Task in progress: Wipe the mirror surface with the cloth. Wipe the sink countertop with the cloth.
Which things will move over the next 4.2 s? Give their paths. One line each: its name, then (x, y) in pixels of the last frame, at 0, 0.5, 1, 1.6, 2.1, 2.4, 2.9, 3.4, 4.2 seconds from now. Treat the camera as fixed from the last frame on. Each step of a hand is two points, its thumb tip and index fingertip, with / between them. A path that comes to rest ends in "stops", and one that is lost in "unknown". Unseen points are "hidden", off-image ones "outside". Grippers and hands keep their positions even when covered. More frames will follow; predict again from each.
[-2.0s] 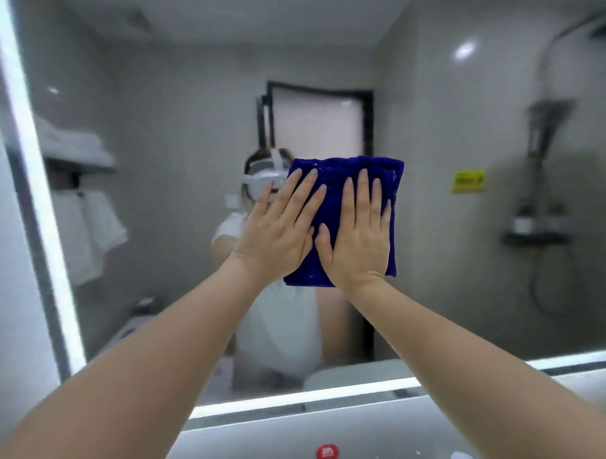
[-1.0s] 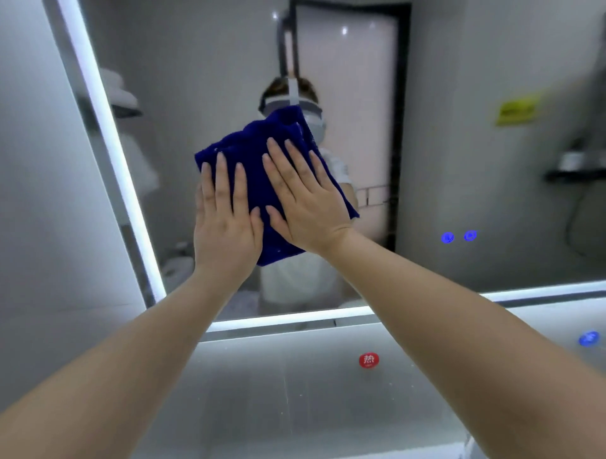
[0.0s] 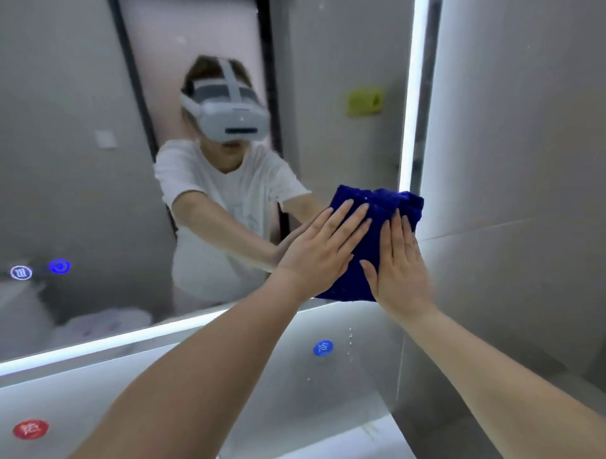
folded dark blue cloth: (370, 244) (338, 247) (58, 272) outside outside outside outside hidden outside
left hand: (350, 248)/(362, 214) (314, 248)/(332, 219) (3, 285)/(15, 238) outside outside outside outside unknown
right hand: (364, 251)/(390, 216) (332, 252)/(360, 219) (42, 291)/(86, 228) outside outside outside outside outside outside

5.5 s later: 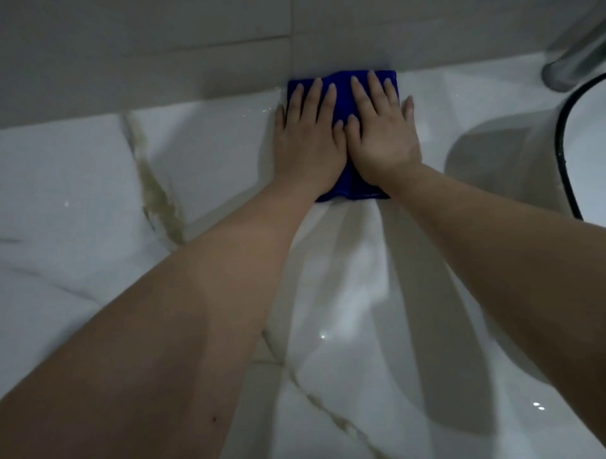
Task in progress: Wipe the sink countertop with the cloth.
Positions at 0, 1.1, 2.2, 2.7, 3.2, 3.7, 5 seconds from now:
folded dark blue cloth: (345, 135) (120, 174) outside outside outside outside (29, 319)
left hand: (335, 117)/(325, 80) (79, 166)/(72, 126) outside outside outside outside outside
right hand: (353, 115)/(359, 75) (102, 159)/(115, 114) outside outside outside outside (21, 309)/(20, 256)

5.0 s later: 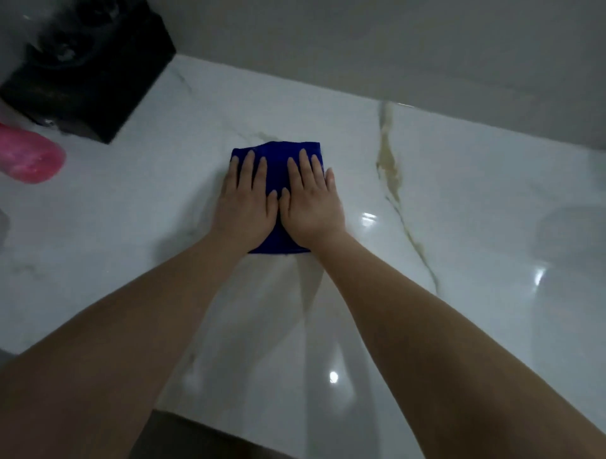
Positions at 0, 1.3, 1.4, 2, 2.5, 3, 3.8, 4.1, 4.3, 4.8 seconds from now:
folded dark blue cloth: (277, 197) (457, 195) (412, 176) (161, 175) (157, 239) (441, 311) (504, 368) (317, 305) (199, 285) (42, 280)
left hand: (272, 187)/(257, 161) (448, 178)/(453, 151) (399, 159)/(404, 132) (138, 170)/(128, 143) (141, 235)/(125, 207) (447, 306)/(425, 260) (493, 362)/(488, 312) (299, 300)/(292, 258) (177, 286)/(165, 247) (6, 294)/outside
right hand: (286, 187)/(296, 157) (463, 185)/(493, 166) (415, 164)/(442, 142) (152, 164)/(169, 133) (161, 228)/(172, 192) (464, 306)/(484, 271) (516, 365)/(553, 338) (319, 299)/(347, 263) (197, 277)/(219, 237) (38, 272)/(51, 226)

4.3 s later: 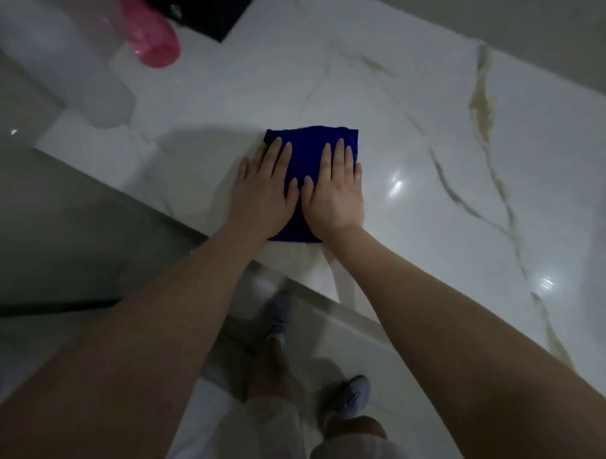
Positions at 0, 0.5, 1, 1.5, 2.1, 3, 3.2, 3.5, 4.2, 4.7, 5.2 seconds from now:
folded dark blue cloth: (307, 184) (172, 154) (236, 190) (400, 262) (438, 285) outside outside outside outside outside outside
left hand: (292, 178)/(283, 144) (151, 156)/(135, 131) (228, 189)/(206, 158) (398, 259)/(378, 221) (436, 282)/(421, 242) outside outside outside outside outside outside
right hand: (310, 175)/(331, 144) (172, 145)/(183, 108) (245, 185)/(257, 150) (420, 261)/(434, 225) (462, 292)/(479, 257) outside outside outside outside outside outside

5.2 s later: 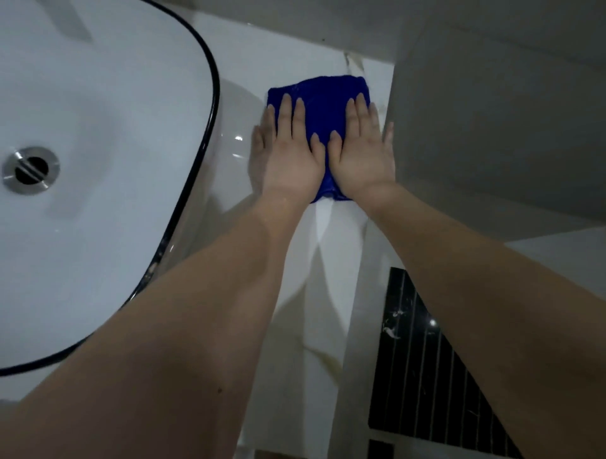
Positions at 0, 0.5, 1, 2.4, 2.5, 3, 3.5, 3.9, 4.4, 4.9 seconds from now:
folded dark blue cloth: (320, 138) (260, 259) (169, 362) outside outside outside outside outside outside outside
left hand: (309, 134)/(292, 100) (247, 273)/(226, 240) (143, 375)/(140, 324) outside outside outside outside outside outside outside
right hand: (337, 132)/(355, 99) (271, 249)/(286, 206) (171, 366)/(212, 305) outside outside outside outside outside outside outside

